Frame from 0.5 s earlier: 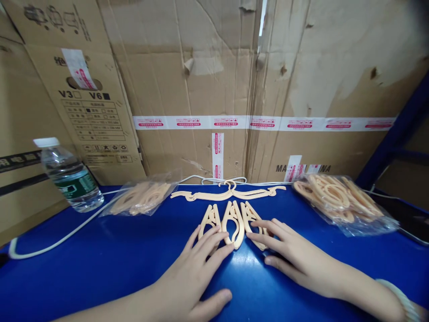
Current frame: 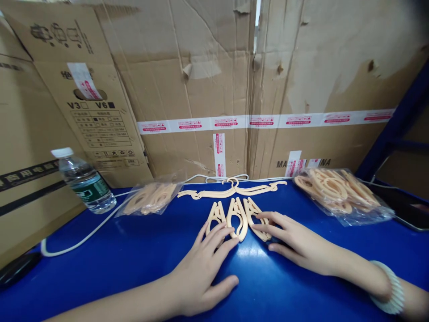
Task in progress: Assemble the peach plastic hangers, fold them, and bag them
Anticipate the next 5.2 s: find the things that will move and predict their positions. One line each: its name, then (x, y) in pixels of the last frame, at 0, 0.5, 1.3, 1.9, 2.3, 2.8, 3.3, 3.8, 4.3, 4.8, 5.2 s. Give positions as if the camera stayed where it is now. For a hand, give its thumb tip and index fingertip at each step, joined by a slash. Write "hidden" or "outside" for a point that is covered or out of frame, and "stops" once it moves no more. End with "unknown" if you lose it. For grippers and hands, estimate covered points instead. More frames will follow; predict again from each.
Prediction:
peach folding plastic hanger: (235, 190) (235, 190) (235, 190) (235, 190) (235, 190) (235, 190) (235, 190) (238, 190) (250, 179) (248, 192) (240, 199)
left hand: (233, 278)/(243, 242) (231, 272)/(242, 241) (226, 267)/(240, 243) (225, 274)/(242, 244) (220, 259)/(228, 246) (217, 261)/(231, 247) (217, 251)/(228, 248) (216, 250)/(226, 247) (211, 236)/(217, 234) (202, 213)/(192, 200) (208, 222)/(206, 210)
right hand: (270, 245)/(251, 227) (266, 236)/(250, 223) (271, 244)/(253, 226) (270, 247)/(250, 229) (269, 240)/(253, 227) (269, 232)/(255, 224) (272, 200)/(262, 195) (268, 194)/(263, 196) (282, 195)/(286, 197) (283, 214)/(276, 209) (279, 224)/(266, 217)

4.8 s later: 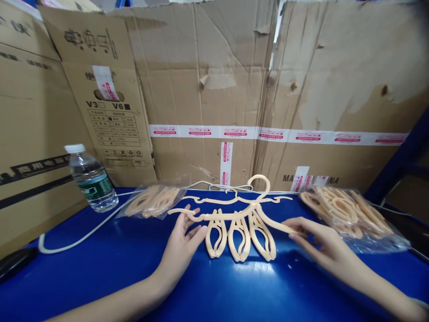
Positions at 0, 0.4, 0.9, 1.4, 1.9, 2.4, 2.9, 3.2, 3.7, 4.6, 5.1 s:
peach folding plastic hanger: (255, 206) (246, 213) (245, 216) (246, 217) (248, 222) (249, 269) (247, 266) (250, 264) (250, 263) (251, 257) (249, 272)
left hand: (206, 224)/(196, 209) (212, 235)/(210, 221) (209, 227)/(212, 230) (208, 227)/(213, 229) (210, 229)/(213, 232) (222, 252)/(224, 238) (229, 266)/(230, 262) (235, 285)/(239, 263) (234, 296)/(240, 256) (228, 293)/(239, 252) (231, 306)/(245, 258)
right hand: (291, 234)/(283, 228) (286, 245)/(272, 235) (303, 238)/(287, 229) (308, 233)/(290, 223) (296, 227)/(287, 222) (280, 262)/(272, 246) (282, 300)/(259, 266) (281, 296)/(260, 261) (280, 308)/(258, 261) (279, 296)/(259, 257) (282, 306)/(257, 270)

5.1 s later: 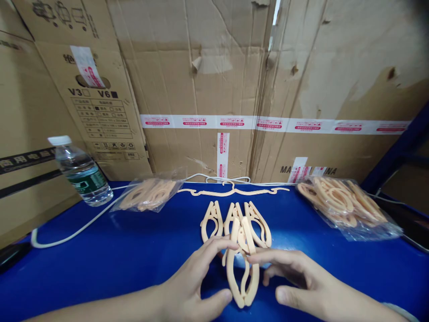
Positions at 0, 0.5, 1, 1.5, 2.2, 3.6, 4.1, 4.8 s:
peach folding plastic hanger: (243, 262) (279, 220) (281, 223) (281, 225) (277, 220) stops
left hand: (225, 294)/(240, 249) (218, 279)/(228, 252) (215, 282)/(234, 259) (217, 288)/(237, 258) (230, 308)/(238, 244) (221, 273)/(227, 250) (211, 240)/(215, 238) (210, 246)/(218, 245)
right hand: (275, 294)/(251, 260) (286, 223)/(273, 214) (282, 241)/(271, 214) (285, 246)/(269, 216) (264, 274)/(251, 228) (279, 236)/(270, 228) (280, 223)/(275, 219) (273, 191)/(266, 190)

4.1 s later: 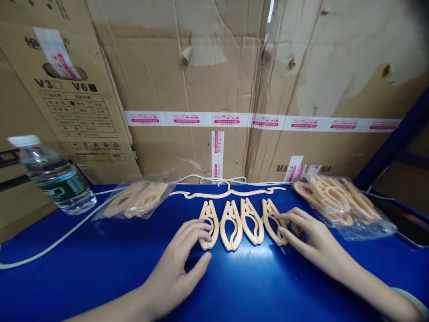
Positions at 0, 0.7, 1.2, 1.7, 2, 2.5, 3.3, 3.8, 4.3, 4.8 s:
peach folding plastic hanger: (229, 191) (229, 191) (232, 192) (254, 177) (241, 204) (238, 216) (238, 219) (239, 274) (241, 265) (245, 261)
left hand: (206, 250)/(211, 247) (205, 256)/(214, 255) (204, 256)/(212, 255) (193, 225)/(195, 213) (196, 228)/(191, 205) (207, 237)/(207, 229) (205, 233)/(202, 224) (216, 248)/(205, 236) (222, 266)/(225, 258) (230, 284)/(235, 248)
right hand: (279, 227)/(273, 222) (271, 191)/(263, 190) (265, 194)/(268, 195) (298, 208)/(294, 204) (292, 225)/(282, 220) (297, 229)/(279, 224) (285, 222)/(274, 213) (264, 259)/(266, 259) (268, 288)/(246, 262) (269, 289)/(247, 258)

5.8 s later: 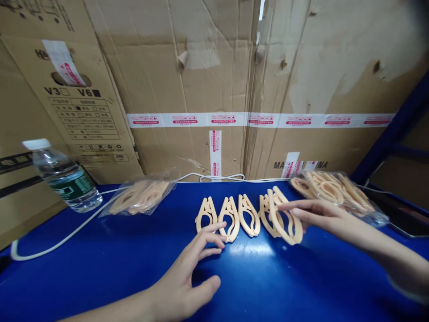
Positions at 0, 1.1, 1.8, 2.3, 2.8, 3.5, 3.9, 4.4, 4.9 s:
peach folding plastic hanger: (206, 217) (206, 219) (198, 207) (198, 196) stops
peach folding plastic hanger: (229, 219) (230, 222) (219, 208) (215, 195) stops
peach folding plastic hanger: (249, 216) (250, 216) (237, 205) (232, 195) stops
peach folding plastic hanger: (269, 216) (272, 217) (255, 204) (249, 194) stops
peach folding plastic hanger: (286, 216) (292, 217) (277, 207) (268, 198) (282, 215) (276, 217) (270, 207) stops
left hand: (216, 280)/(225, 254) (223, 277)/(233, 243) (226, 250)/(223, 214) (220, 222)/(218, 198) (207, 231)/(213, 221) (206, 232)/(212, 230) (205, 232)/(211, 230) (187, 213)/(191, 204) (177, 207)/(176, 196)
right hand: (288, 213)/(275, 210) (280, 245)/(268, 211) (252, 222)/(245, 201) (243, 210)/(241, 191) (241, 259)/(233, 237) (267, 214)/(259, 214) (275, 200)/(268, 196) (279, 205)/(272, 201) (276, 209)/(269, 207)

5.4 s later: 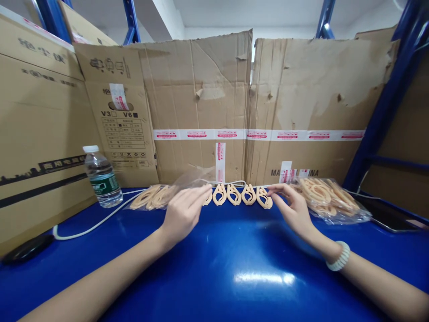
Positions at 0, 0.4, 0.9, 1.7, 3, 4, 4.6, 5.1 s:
peach folding plastic hanger: (264, 198) (264, 198) (265, 197) (265, 197) (275, 207) (243, 226) (227, 236) (226, 243)
clear plastic bag: (190, 184) (241, 232) (242, 236) (249, 239) stops
left hand: (199, 200)/(213, 192) (235, 270)/(241, 271) (227, 260)/(236, 268) (231, 253)/(243, 245) (227, 259)/(239, 272) (228, 226)/(224, 212) (227, 222)/(225, 229) (229, 235)/(233, 242)
right hand: (272, 193)/(269, 191) (279, 187)/(276, 183) (263, 195)/(258, 197) (270, 198)/(259, 193) (289, 211)/(271, 205) (264, 228)/(250, 217) (246, 229)/(241, 215) (248, 231)/(244, 231)

